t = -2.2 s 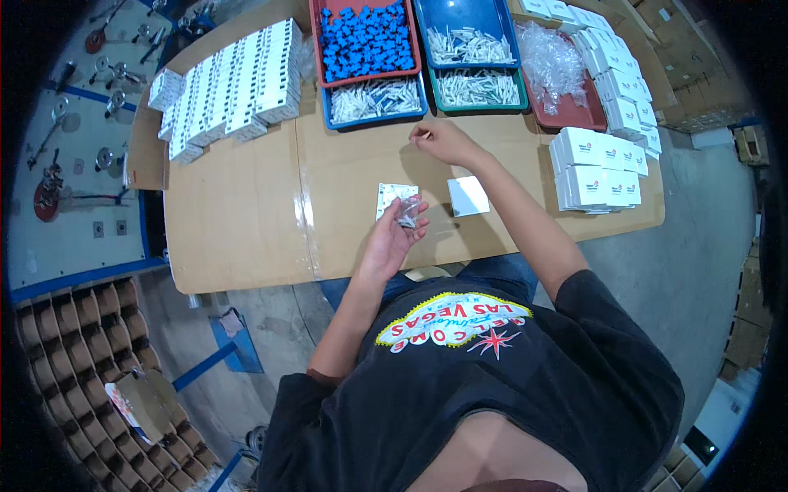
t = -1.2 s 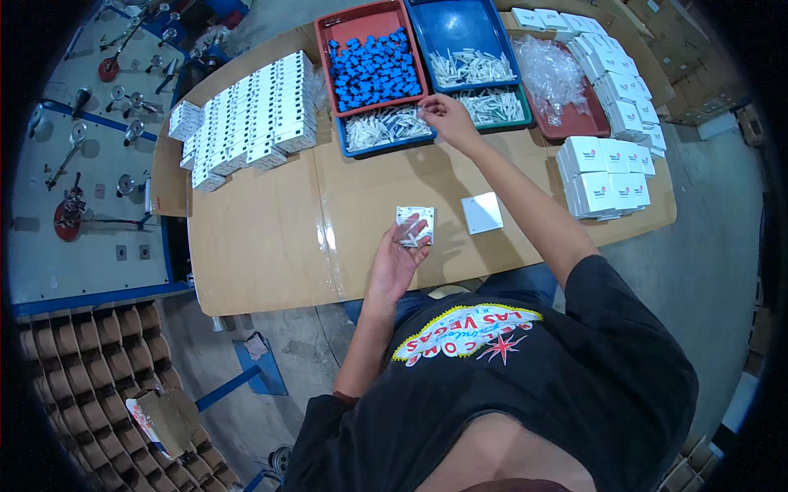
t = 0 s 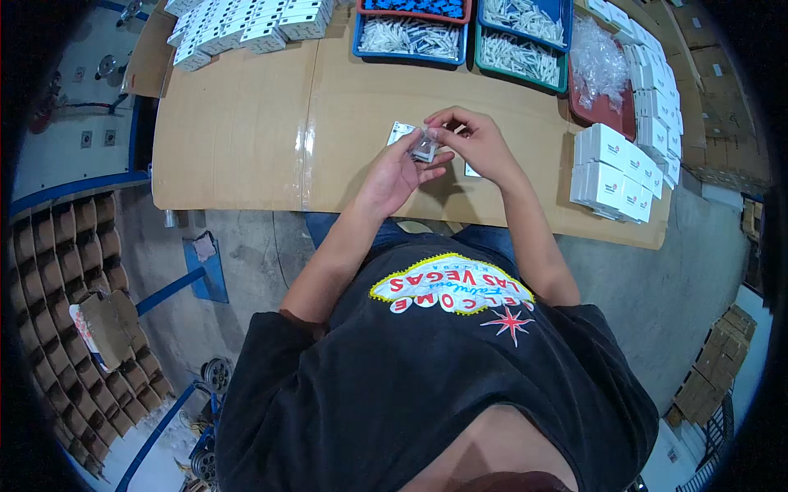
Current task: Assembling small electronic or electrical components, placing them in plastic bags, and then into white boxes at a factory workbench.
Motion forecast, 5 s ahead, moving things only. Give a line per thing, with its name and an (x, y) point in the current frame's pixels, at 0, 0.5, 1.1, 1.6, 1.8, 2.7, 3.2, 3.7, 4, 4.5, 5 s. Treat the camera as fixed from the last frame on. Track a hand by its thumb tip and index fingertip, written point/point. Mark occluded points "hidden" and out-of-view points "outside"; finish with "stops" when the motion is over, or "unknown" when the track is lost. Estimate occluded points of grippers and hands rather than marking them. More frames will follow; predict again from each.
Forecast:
left hand: (413, 129)/(437, 131) (433, 137)/(443, 136) (426, 126)/(431, 122) (429, 130)/(433, 127) stops
right hand: (435, 131)/(431, 125) (454, 145)/(455, 141) (455, 130)/(451, 122) (452, 133)/(450, 127) (450, 134)/(449, 131) (447, 134)/(448, 130) (444, 134)/(444, 130) stops

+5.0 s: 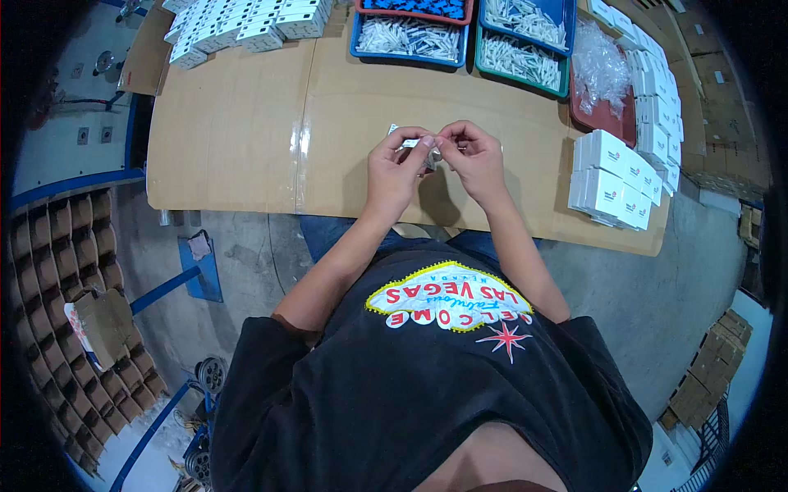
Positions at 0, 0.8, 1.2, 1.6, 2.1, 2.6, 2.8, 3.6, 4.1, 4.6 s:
small clear plastic bag of parts: (432, 153) (422, 168) (411, 169) (404, 157) (407, 153) (408, 155) (407, 155) (404, 152) (409, 149) (411, 150)
left hand: (428, 139)/(431, 136) (409, 167)/(412, 166) (404, 171)/(406, 164) (400, 159)/(399, 145) (399, 156)/(396, 143) (396, 152)/(394, 141) (400, 153)/(400, 138) (401, 158)/(403, 142) stops
right hand: (437, 142)/(438, 138) (441, 164)/(431, 159) (422, 174)/(418, 168) (418, 162)/(416, 154) (416, 156)/(416, 144) (416, 157)/(415, 141) (416, 155)/(414, 138) (417, 157)/(420, 151) (422, 153)/(420, 143) (423, 154)/(422, 148)

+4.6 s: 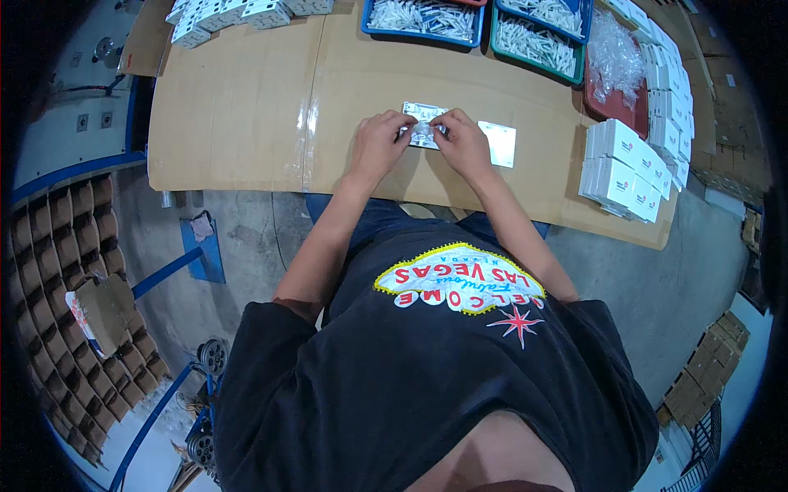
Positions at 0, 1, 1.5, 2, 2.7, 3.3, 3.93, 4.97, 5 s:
small blue connector: hidden hidden hidden hidden hidden outside outside (433, 111) (432, 113)
left hand: (411, 133)/(412, 126) (423, 154)/(416, 137) (425, 153)/(412, 110) (426, 159)/(403, 107) stops
right hand: (435, 133)/(433, 128) (439, 148)/(439, 141) (439, 145)/(440, 138) (452, 104)/(452, 100) outside outside outside (432, 118)/(433, 102) (431, 122)/(432, 104)

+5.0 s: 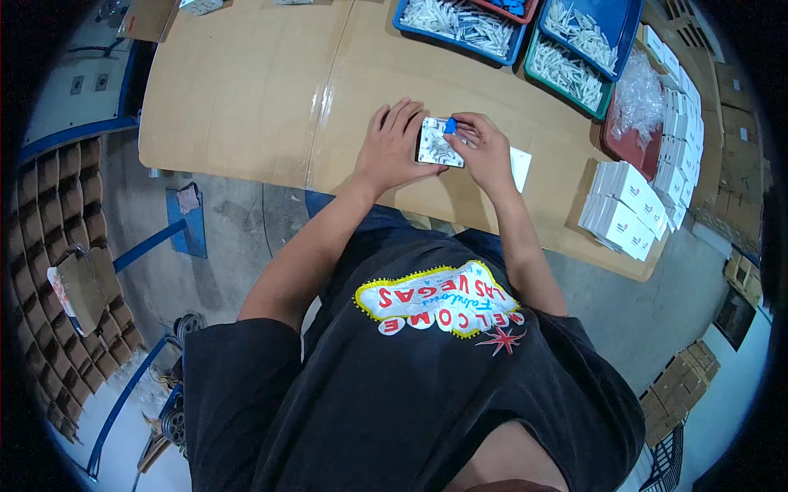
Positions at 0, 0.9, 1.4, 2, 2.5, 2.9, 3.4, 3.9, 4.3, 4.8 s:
small clear plastic bag of parts: (437, 144) (437, 144) (437, 144) (441, 144) (455, 160) (445, 150) (452, 160) hidden hidden hidden
white plastic box base: (441, 143) (434, 144) (436, 143) (440, 142) (462, 165) (448, 154) (454, 161) (450, 154) stops
white square lid with logo: (517, 167) (517, 167) (504, 162) (519, 165) (540, 173) (544, 172) (491, 173) (472, 168) stops
small blue connector: (451, 125) (427, 127) (425, 123) (427, 122) (470, 141) (471, 147) hidden hidden hidden hidden
right hand: (449, 134)/(453, 116) (432, 139)/(431, 119) (489, 160)/(506, 141) (523, 165)/(534, 157) (563, 161)/(539, 136) (577, 159)/(539, 127) (466, 176)/(480, 135) (445, 185)/(463, 137) (445, 184)/(463, 137) (448, 187)/(468, 142)

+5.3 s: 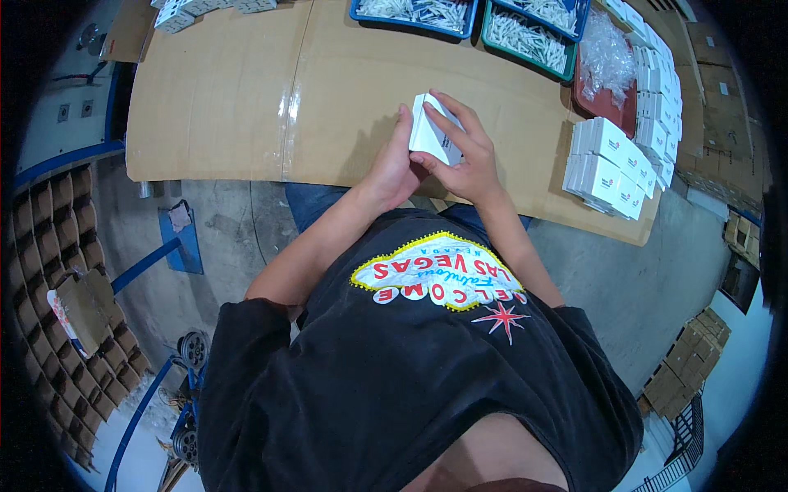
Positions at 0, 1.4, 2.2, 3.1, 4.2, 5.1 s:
white plastic box base: (417, 123) (434, 110) (440, 124) (441, 127) (440, 124) (425, 112)
left hand: (405, 107)/(441, 112) (420, 122)/(424, 107) (424, 142)/(426, 103) (424, 143)/(430, 115) (429, 138)/(427, 114) (426, 120)/(415, 98)
right hand: (415, 157)/(425, 109) (447, 135)/(483, 90) (443, 155)/(443, 133) (445, 146)/(452, 108) (448, 146)/(453, 119) (439, 125)/(457, 103)

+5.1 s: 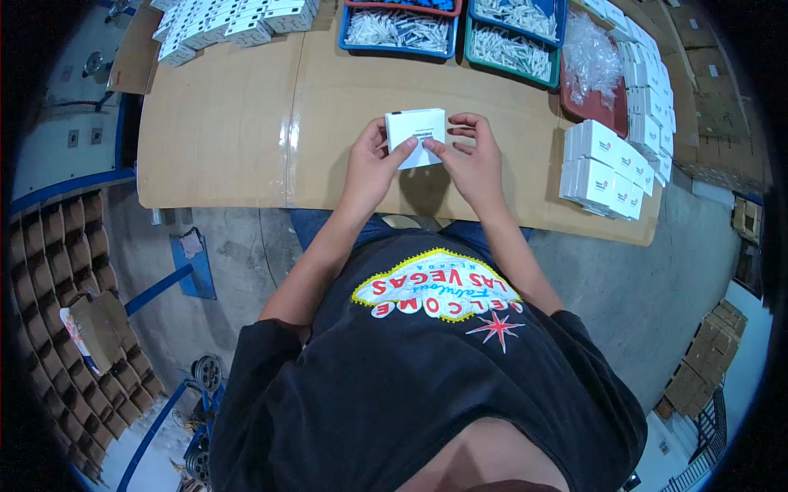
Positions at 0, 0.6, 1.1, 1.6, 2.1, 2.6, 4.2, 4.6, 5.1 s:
white plastic box base: (415, 133) (449, 118) (337, 65) outside outside stops
white square lid with logo: (419, 139) (461, 111) (333, 53) outside outside stops
left hand: (415, 141)/(405, 121) (345, 116)/(343, 105) (274, 130)/(261, 119) (280, 129)/(264, 120) (286, 130)/(268, 121) (288, 131)/(270, 122) (88, 268)/(79, 277) unknown
right hand: (429, 145)/(445, 121) (457, 123)/(461, 109) (375, 69)/(381, 51) outside outside outside (460, 149)/(459, 145) (447, 154)/(445, 146) (465, 178)/(464, 172)

